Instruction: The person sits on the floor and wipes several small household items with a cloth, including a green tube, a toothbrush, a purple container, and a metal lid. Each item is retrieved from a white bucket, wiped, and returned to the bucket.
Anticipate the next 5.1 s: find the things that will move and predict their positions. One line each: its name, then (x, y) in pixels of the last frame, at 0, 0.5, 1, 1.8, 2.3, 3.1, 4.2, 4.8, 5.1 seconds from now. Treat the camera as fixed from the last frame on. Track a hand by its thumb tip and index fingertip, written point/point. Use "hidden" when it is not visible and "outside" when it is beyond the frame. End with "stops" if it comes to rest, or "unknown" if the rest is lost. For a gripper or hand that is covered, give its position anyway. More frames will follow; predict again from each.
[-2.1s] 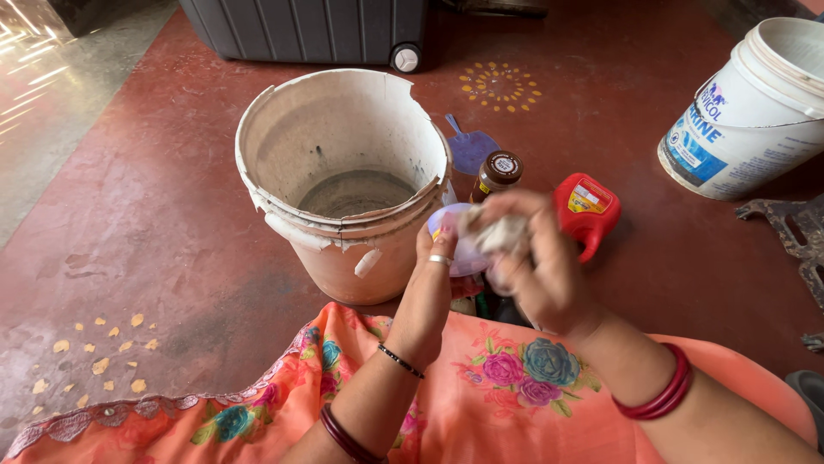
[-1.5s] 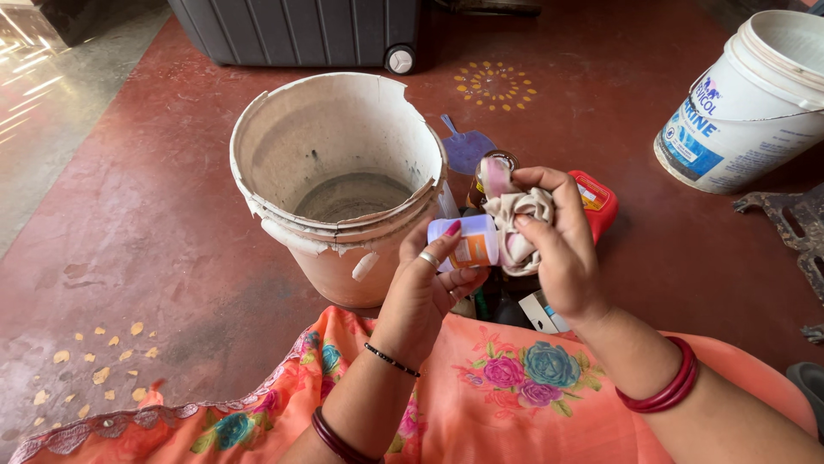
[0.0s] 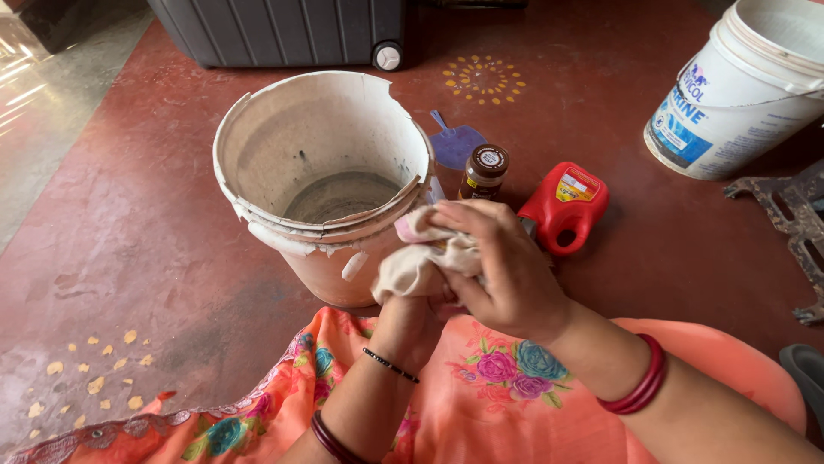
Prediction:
small purple container with orange label: (459, 252) (457, 251) (467, 263) (448, 259) (436, 257) (462, 254) (422, 226) (415, 236) (441, 238)
off-white cloth: (427, 255) (483, 205) (461, 216) (424, 250) (487, 253) (491, 214) (445, 243) (441, 241) (473, 203)
left hand: (434, 252)/(453, 244) (462, 252)/(459, 241) (483, 283)/(452, 238) (385, 234)/(435, 237) (402, 225)/(432, 228) (463, 253)/(459, 237) (413, 237)/(433, 224) (398, 229)/(428, 216) (429, 252)/(416, 211)
right hand: (453, 262)/(456, 207) (498, 212)/(510, 154) (478, 222)/(488, 165) (450, 281)/(434, 260) (472, 266)/(473, 237) (496, 201)/(478, 197) (449, 272)/(443, 237) (442, 275)/(424, 233) (478, 217)/(485, 180)

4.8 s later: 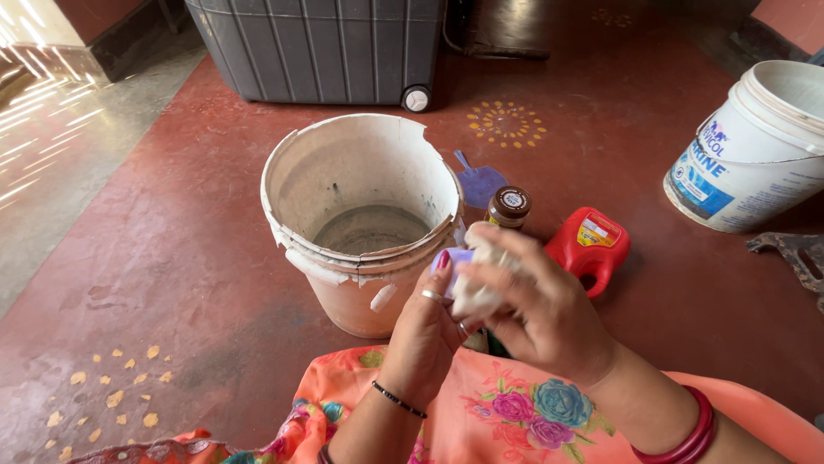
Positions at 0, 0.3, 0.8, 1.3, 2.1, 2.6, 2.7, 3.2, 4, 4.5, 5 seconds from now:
small purple container with orange label: (453, 268) (480, 271) (483, 286) (446, 270) (426, 264) (423, 253) (435, 262) (441, 272) (453, 267) (446, 265) (445, 262)
off-white cloth: (484, 275) (514, 241) (523, 267) (502, 261) (491, 263) (495, 291) (500, 251) (504, 279) (508, 255) (499, 258) (498, 294)
left hand: (438, 261)/(465, 249) (468, 285)/(455, 244) (488, 310)/(476, 254) (470, 302)/(444, 243) (455, 294)/(423, 234) (452, 266)/(417, 232) (445, 257)/(433, 242) (416, 253)/(444, 252) (425, 258)/(449, 267) (409, 249)/(448, 265) (419, 258)/(462, 269)
right hand: (482, 307)/(469, 267) (519, 254)/(525, 219) (490, 322)/(481, 249) (499, 291)/(494, 233) (511, 289)/(496, 271) (502, 307)/(491, 283) (514, 285)/(510, 251) (512, 293)/(508, 287) (504, 277)/(505, 247) (501, 292)/(500, 261) (495, 311)/(493, 292)

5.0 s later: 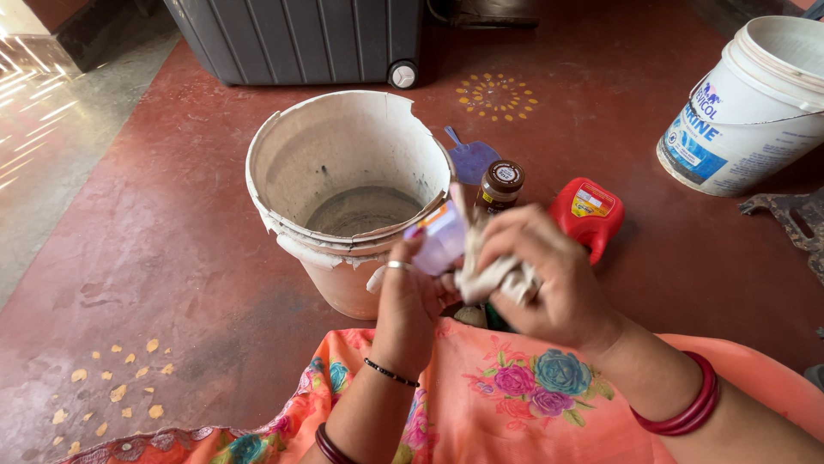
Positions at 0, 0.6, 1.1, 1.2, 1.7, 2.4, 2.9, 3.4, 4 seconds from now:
small purple container with orange label: (439, 238) (462, 233) (463, 236) (464, 238) (455, 244) (452, 234) (469, 235) (497, 286) (489, 267)
off-white cloth: (493, 268) (505, 257) (481, 279) (506, 259) (481, 288) (484, 277) (527, 252) (510, 239) (497, 226)
left hand: (413, 235)/(457, 245) (435, 242)/(472, 246) (437, 242)/(469, 245) (444, 240)/(477, 243) (429, 241)/(450, 231) (421, 235)/(430, 215) (450, 239)/(465, 233) (473, 260)/(511, 262) (505, 276)/(482, 260)
right hand: (491, 285)/(488, 266) (510, 279)/(509, 249) (481, 298)/(485, 263) (495, 273)/(499, 243) (499, 293)/(483, 275) (499, 292)/(482, 273) (514, 258)/(516, 229) (498, 267)/(489, 230) (507, 229)/(483, 225)

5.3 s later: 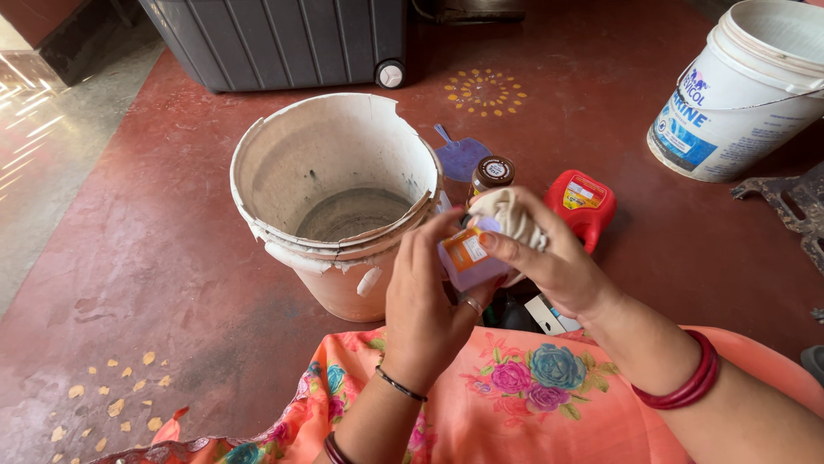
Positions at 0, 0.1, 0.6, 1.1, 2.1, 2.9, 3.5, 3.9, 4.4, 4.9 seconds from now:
small purple container with orange label: (474, 255) (472, 244) (502, 250) (491, 251) (445, 251) (464, 253) (454, 241) (454, 253) (448, 247) (456, 250)
off-white cloth: (512, 218) (521, 217) (532, 200) (526, 209) (486, 233) (492, 211) (481, 208) (488, 221) (493, 242) (506, 223)
left hand: (489, 289)/(453, 215) (493, 283)/(451, 218) (497, 294)/(484, 228) (500, 287)/(473, 234) (447, 245)/(457, 244) (448, 247)/(474, 246) (420, 236)/(459, 224) (417, 240)/(449, 218) (435, 243)/(448, 229) (426, 242)/(472, 238)
right hand: (487, 235)/(477, 204) (491, 245)/(490, 196) (520, 201)/(503, 199) (516, 212)/(502, 194) (484, 260)/(470, 211) (491, 239)/(497, 184) (484, 230)/(480, 183) (511, 248)/(484, 221) (491, 262)/(481, 218) (488, 225)/(482, 191)

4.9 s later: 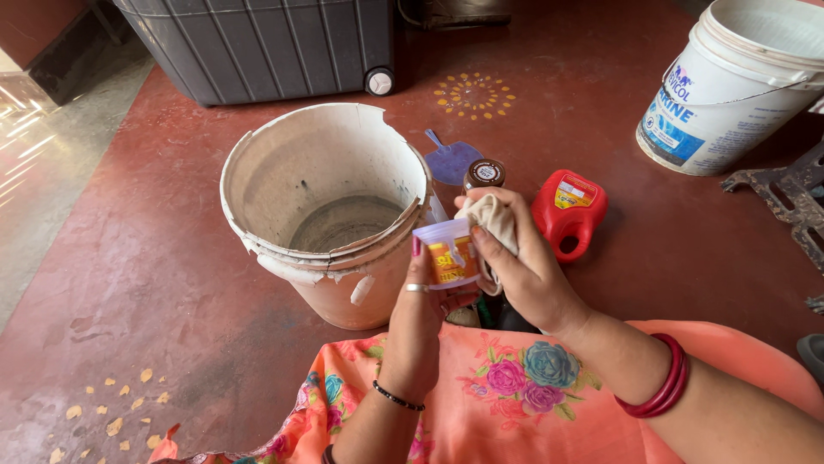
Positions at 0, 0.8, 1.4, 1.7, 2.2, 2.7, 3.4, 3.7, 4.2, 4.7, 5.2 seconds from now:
small purple container with orange label: (447, 254) (440, 258) (431, 253) (444, 260) (445, 271) (433, 265) (432, 278) (435, 275) (422, 273) (457, 266) (458, 259)
off-white cloth: (493, 226) (465, 239) (467, 249) (474, 231) (457, 240) (455, 255) (456, 260) (479, 273) (463, 280) (497, 237) (500, 256)
left hand: (417, 248)/(463, 242) (415, 253)/(447, 228) (419, 255)/(446, 234) (412, 248)/(455, 242) (419, 255)/(444, 244) (406, 255)/(442, 237) (395, 245)/(442, 252) (394, 242)/(457, 253) (385, 245)/(444, 255) (467, 268)/(454, 239) (485, 274)/(452, 236)
right hand: (476, 228)/(468, 195) (459, 267)/(453, 218) (462, 275)/(475, 230) (469, 245)/(469, 201) (463, 260)/(460, 217) (469, 275)/(454, 242) (443, 289)/(438, 247) (449, 291)/(463, 262) (456, 313)/(431, 293) (483, 242)/(478, 206) (481, 222)/(460, 219)

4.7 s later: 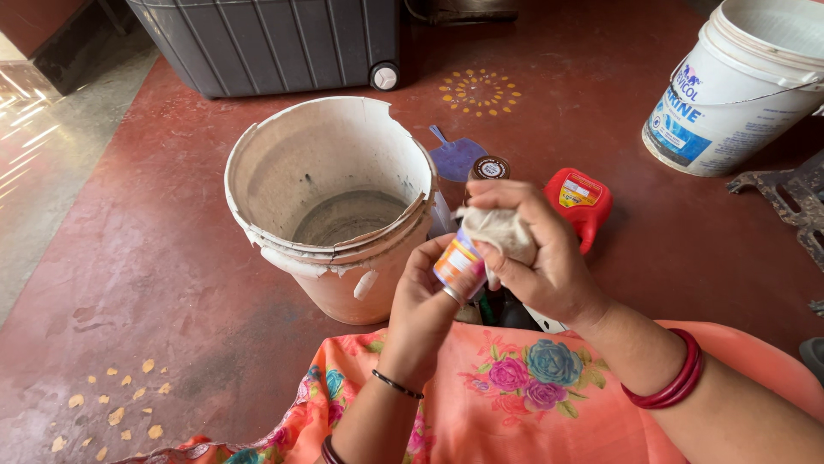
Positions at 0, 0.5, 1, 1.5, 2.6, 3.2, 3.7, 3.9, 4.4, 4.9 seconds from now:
small purple container with orange label: (461, 264) (462, 257) (466, 271) (465, 251) (430, 249) (431, 252) (423, 243) (449, 256) (436, 262) (427, 250)
off-white cloth: (502, 236) (504, 254) (492, 238) (507, 223) (486, 248) (487, 249) (474, 268) (501, 227) (463, 244) (457, 243)
left hand: (471, 267)/(458, 237) (489, 272)/(457, 234) (438, 244)/(464, 262) (447, 247)/(458, 251) (403, 237)/(445, 246) (395, 234)/(444, 243) (420, 241)/(416, 240) (453, 257)/(436, 252) (434, 256)/(440, 259) (416, 247)/(434, 253)
right hand: (488, 240)/(483, 204) (485, 220)/(464, 217) (487, 224)/(466, 210) (495, 226)/(507, 183) (485, 264)/(471, 237) (481, 267)/(471, 243) (470, 267)/(470, 193) (491, 228)/(507, 173) (466, 273)/(465, 223) (458, 271)/(457, 226)

